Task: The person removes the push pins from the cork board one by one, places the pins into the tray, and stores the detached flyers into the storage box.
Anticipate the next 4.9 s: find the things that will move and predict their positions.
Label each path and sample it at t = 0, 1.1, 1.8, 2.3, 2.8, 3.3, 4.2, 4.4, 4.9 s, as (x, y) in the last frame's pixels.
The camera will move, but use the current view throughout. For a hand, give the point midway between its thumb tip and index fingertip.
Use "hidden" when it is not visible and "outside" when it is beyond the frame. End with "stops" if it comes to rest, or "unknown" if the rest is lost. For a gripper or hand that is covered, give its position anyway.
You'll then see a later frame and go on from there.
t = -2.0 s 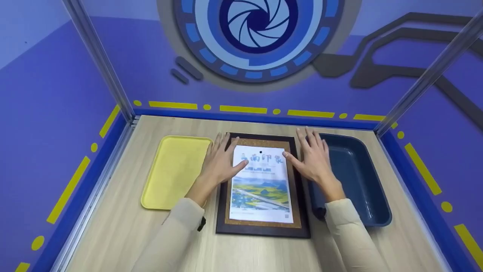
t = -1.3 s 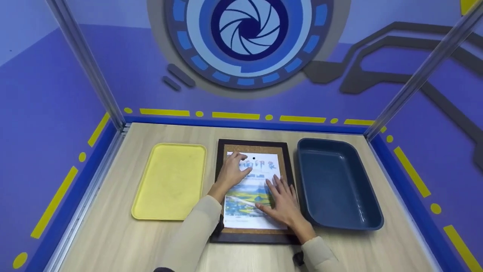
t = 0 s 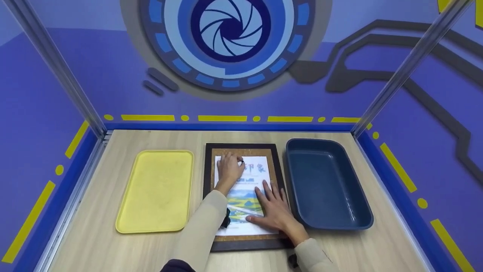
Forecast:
left hand: (246, 164) (246, 163) (246, 163) (246, 163) (246, 163) (246, 162) (243, 159) (240, 158) (212, 165)

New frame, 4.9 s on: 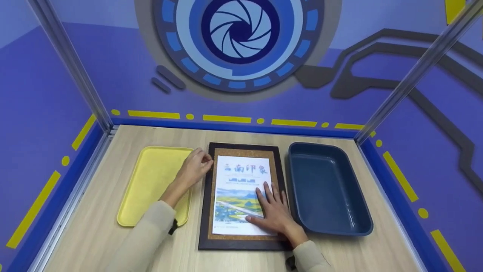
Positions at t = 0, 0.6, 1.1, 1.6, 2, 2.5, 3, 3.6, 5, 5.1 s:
left hand: (214, 164) (170, 172) (163, 174) (164, 175) (164, 178) (164, 178) (193, 165) (222, 160) (227, 162) (226, 161)
right hand: (255, 205) (256, 205) (255, 205) (256, 205) (256, 205) (256, 205) (255, 204) (259, 204) (273, 216) (273, 216)

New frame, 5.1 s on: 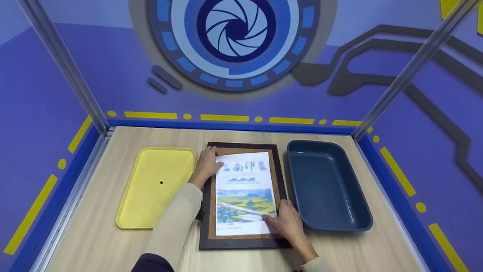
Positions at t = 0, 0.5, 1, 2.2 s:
white flyer with landscape picture: (244, 193) (243, 193) (254, 176) (323, 179)
left hand: (224, 161) (222, 155) (224, 138) (289, 141)
right hand: (273, 214) (275, 214) (290, 199) (364, 207)

